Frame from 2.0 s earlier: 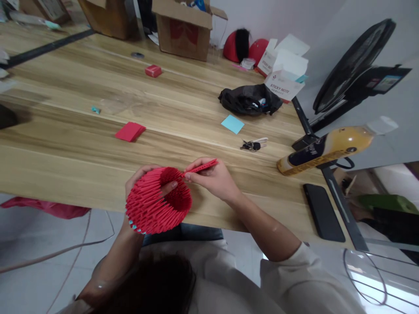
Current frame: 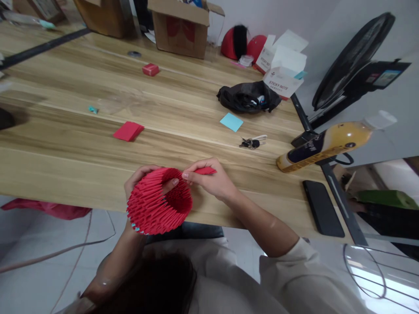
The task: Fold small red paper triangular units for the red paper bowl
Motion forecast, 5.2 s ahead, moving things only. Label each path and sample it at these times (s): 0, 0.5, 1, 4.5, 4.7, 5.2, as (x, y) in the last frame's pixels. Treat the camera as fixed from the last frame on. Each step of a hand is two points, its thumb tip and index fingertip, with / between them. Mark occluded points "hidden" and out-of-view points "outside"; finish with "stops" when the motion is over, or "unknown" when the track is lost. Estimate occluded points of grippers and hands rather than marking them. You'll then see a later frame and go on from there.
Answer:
right hand: (177, 178)/(183, 180) (182, 175)/(183, 181) (186, 176)/(187, 178) (183, 182)/(186, 177) (184, 182)/(186, 177) (186, 178)/(190, 173)

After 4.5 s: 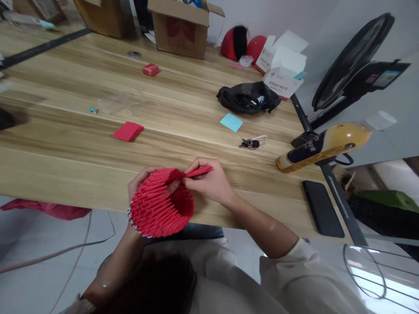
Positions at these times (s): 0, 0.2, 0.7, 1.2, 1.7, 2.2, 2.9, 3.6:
stack of folded red paper triangles: (198, 172) (198, 174) (201, 169) (201, 169) (196, 172) (203, 166) (200, 174) (206, 165)
right hand: (183, 183)/(186, 177) (183, 182)/(186, 177) (186, 178)/(190, 173) (183, 180)/(189, 174) (184, 182)/(187, 178) (182, 177)/(189, 173) (188, 176)/(177, 178) (185, 176)/(191, 172)

